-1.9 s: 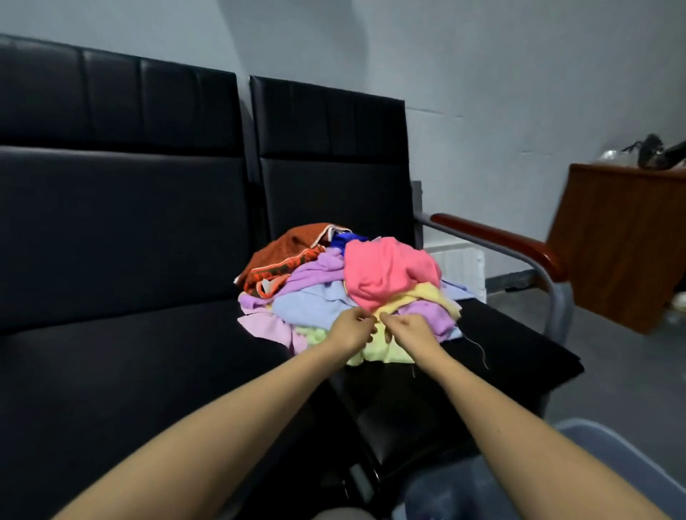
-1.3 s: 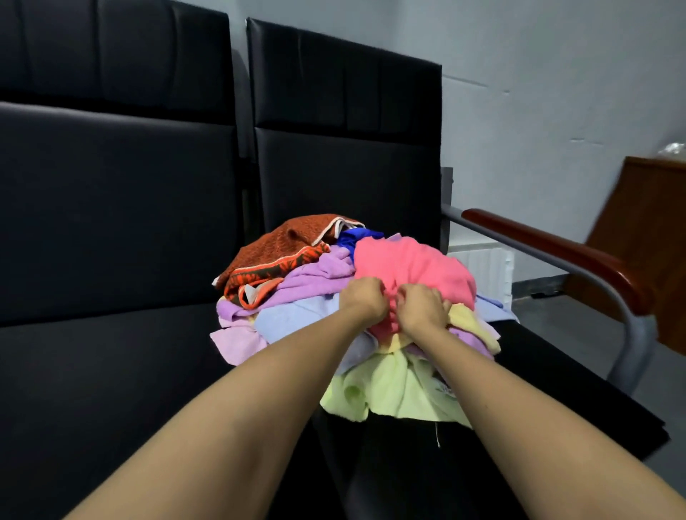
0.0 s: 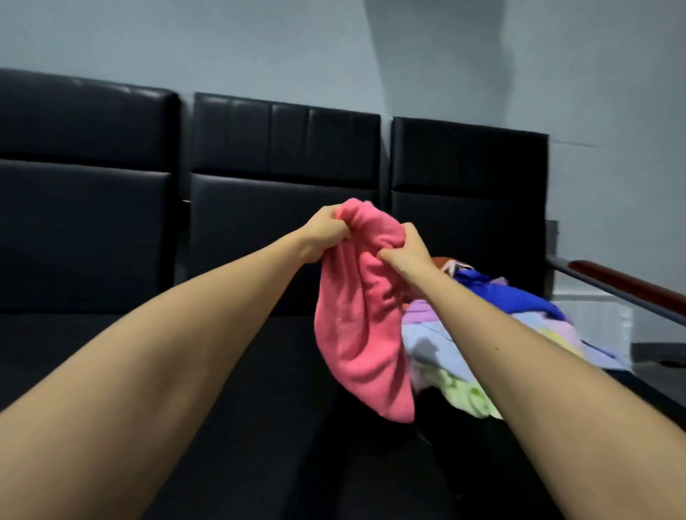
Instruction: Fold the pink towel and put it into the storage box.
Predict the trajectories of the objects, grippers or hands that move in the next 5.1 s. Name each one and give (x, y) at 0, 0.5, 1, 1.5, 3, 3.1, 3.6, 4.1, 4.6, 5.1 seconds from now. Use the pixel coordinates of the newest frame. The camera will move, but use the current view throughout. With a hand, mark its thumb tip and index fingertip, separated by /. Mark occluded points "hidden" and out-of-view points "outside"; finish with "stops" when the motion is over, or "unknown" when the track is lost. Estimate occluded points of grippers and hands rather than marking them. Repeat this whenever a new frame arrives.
pink towel: (362, 311) (265, 343) (316, 345) (295, 383) (271, 344) (261, 350) (267, 377) (289, 393) (286, 249) (274, 381)
left hand: (347, 239)/(366, 220) (267, 303)/(267, 297) (228, 328)/(234, 336) (285, 344)/(313, 297) (241, 307)/(236, 301) (233, 343)/(230, 334) (237, 375)/(230, 379) (251, 381)/(241, 384) (219, 174)/(228, 173) unknown
right hand: (380, 256)/(387, 238) (282, 310)/(272, 297) (374, 303)/(378, 312) (287, 293)/(279, 291) (354, 307)/(343, 311) (345, 309)/(339, 315) (336, 352)/(329, 352) (347, 353)/(348, 359) (354, 196)/(347, 180) (353, 390)/(347, 391)

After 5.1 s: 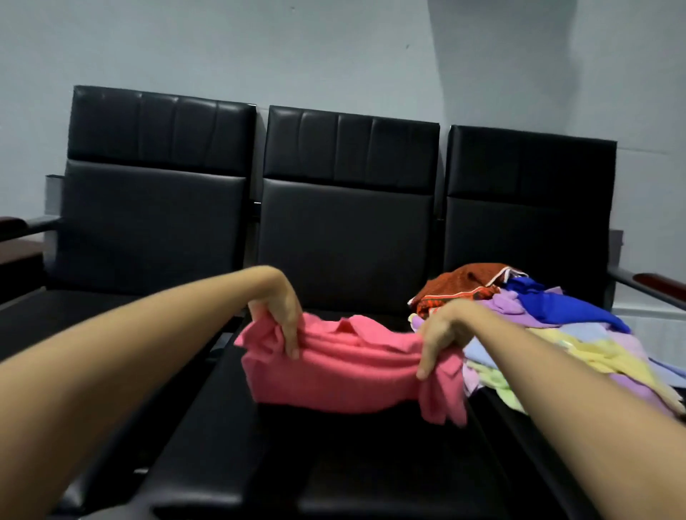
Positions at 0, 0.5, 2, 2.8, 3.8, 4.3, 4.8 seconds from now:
pink towel: (352, 367) (345, 392) (345, 374) (342, 363) (343, 367) (344, 378) (344, 299)
right hand: (423, 382)/(415, 383) (394, 358)/(396, 352) (374, 300)/(373, 289) (408, 305)/(415, 301) (420, 321)/(413, 306) (425, 311)/(424, 318) (422, 226)/(421, 225)

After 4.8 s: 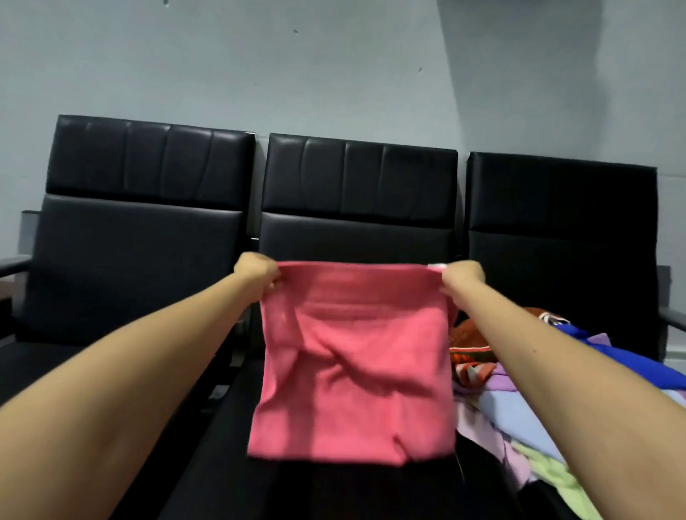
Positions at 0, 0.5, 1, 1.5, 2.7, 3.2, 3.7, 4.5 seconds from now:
pink towel: (356, 362) (363, 403) (357, 495) (352, 481) (357, 479) (348, 500) (371, 362) (366, 466)
left hand: (274, 266)/(280, 262) (238, 375)/(247, 378) (243, 407)/(241, 411) (285, 434)/(291, 428) (348, 462)/(325, 466) (338, 445)/(324, 441) (343, 323)/(339, 316) (325, 440)/(311, 456)
right hand: (448, 270)/(447, 269) (487, 376)/(484, 376) (467, 409)/(459, 415) (421, 464)/(414, 451) (424, 424)/(423, 406) (395, 477)/(409, 478) (423, 327)/(420, 320) (409, 452)/(416, 465)

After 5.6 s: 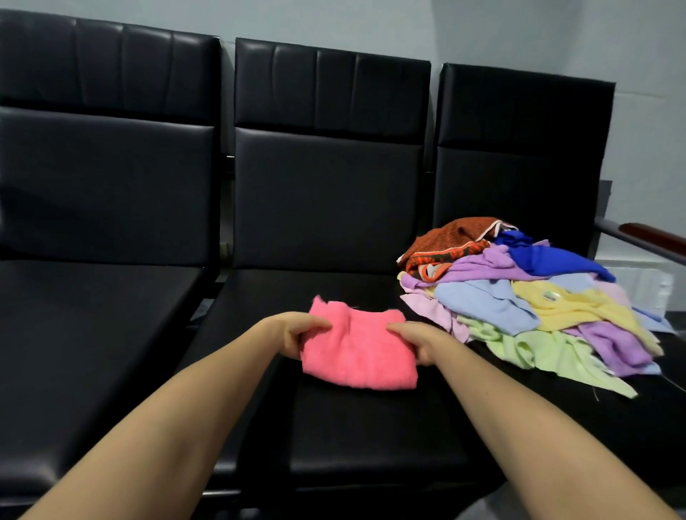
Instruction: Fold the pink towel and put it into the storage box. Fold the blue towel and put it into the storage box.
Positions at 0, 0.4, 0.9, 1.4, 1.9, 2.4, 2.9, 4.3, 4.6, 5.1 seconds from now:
pink towel: (359, 347) (365, 340) (431, 331) (637, 405) outside outside outside hidden hidden hidden
royal blue towel: (550, 259) (550, 259) (550, 259) (550, 259) (550, 259) (550, 259) (550, 259) (550, 259) (551, 249) (584, 275)
left hand: (335, 327)/(329, 333) (337, 327)/(331, 328) (407, 301)/(410, 307) (585, 369)/(602, 378) outside outside outside (542, 274)/(535, 268) (564, 262)/(556, 260) (549, 255)/(554, 257)
right hand: (384, 325)/(388, 330) (389, 329)/(394, 324) (453, 312)/(455, 301) (654, 389)/(657, 369) outside outside outside (566, 282)/(571, 253) (568, 273)/(568, 248) (621, 215)/(625, 211)

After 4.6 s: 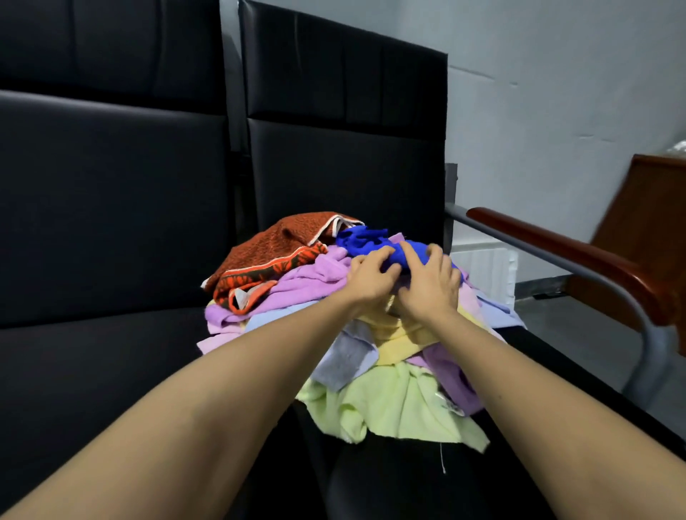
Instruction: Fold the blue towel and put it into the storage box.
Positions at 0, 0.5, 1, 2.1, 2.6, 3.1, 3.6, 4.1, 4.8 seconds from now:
royal blue towel: (388, 249) (408, 292) (186, 365) outside (9, 466) outside outside outside outside
left hand: (401, 266)/(396, 263) (367, 266)/(375, 267) (59, 333)/(67, 331) outside outside outside outside outside outside
right hand: (408, 279)/(407, 245) (440, 201)/(444, 195) (231, 336)/(263, 327) (172, 378)/(154, 385) (118, 429)/(137, 414) (73, 444)/(93, 440) (65, 478)/(55, 475) (25, 484)/(43, 479) (61, 467)/(42, 459)

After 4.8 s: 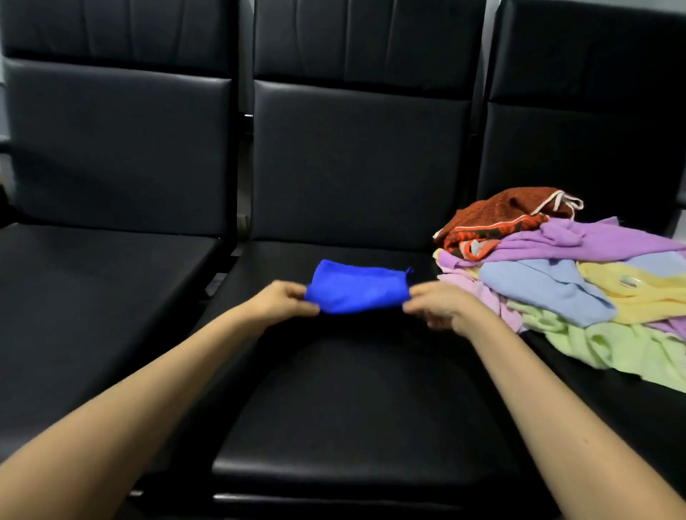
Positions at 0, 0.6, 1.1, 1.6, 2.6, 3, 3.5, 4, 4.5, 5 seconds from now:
royal blue towel: (358, 288) (362, 331) (361, 323) (361, 302) (389, 317) (454, 326) outside outside outside outside
left hand: (319, 313)/(320, 310) (328, 347)/(305, 347) (327, 306)/(315, 309) (331, 270)/(330, 271) (370, 304)/(379, 308) (448, 305)/(467, 316) outside outside outside outside
right hand: (405, 318)/(403, 309) (404, 350)/(427, 353) (400, 317)/(413, 312) (399, 283)/(409, 259) (408, 301)/(413, 304) (479, 317)/(471, 327) outside outside outside outside

